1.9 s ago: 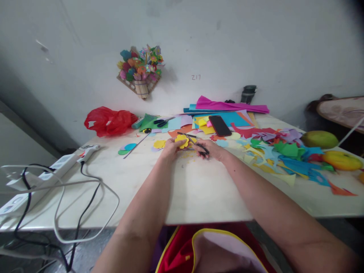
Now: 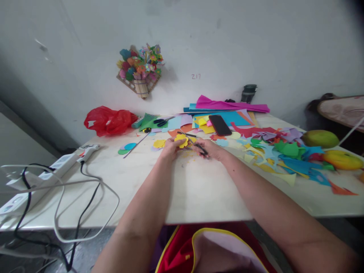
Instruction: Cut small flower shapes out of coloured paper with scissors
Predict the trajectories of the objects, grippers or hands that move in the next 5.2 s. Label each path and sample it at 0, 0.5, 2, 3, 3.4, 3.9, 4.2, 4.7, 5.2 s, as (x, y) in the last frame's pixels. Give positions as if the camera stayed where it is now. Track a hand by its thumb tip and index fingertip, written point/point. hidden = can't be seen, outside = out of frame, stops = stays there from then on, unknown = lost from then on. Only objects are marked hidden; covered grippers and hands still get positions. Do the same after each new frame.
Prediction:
right hand: (190, 148)/(194, 150) (190, 149)/(195, 150) (191, 147)/(194, 141) (191, 145)/(195, 143) (190, 146)/(195, 149) stops

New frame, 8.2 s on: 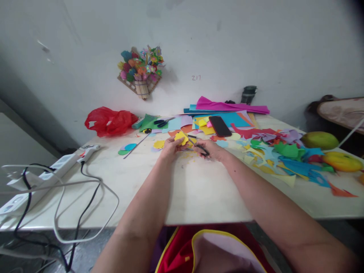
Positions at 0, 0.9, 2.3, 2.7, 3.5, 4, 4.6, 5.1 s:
yellow paper flower: (181, 138) (184, 141) stops

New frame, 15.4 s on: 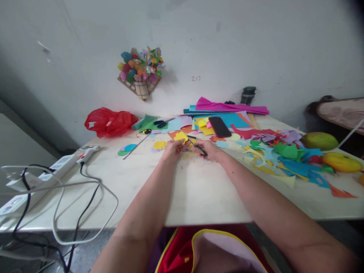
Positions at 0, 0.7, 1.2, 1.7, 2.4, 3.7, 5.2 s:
yellow paper flower: (181, 137) (182, 138) (185, 141) (187, 141) (188, 142) (188, 145) (188, 146)

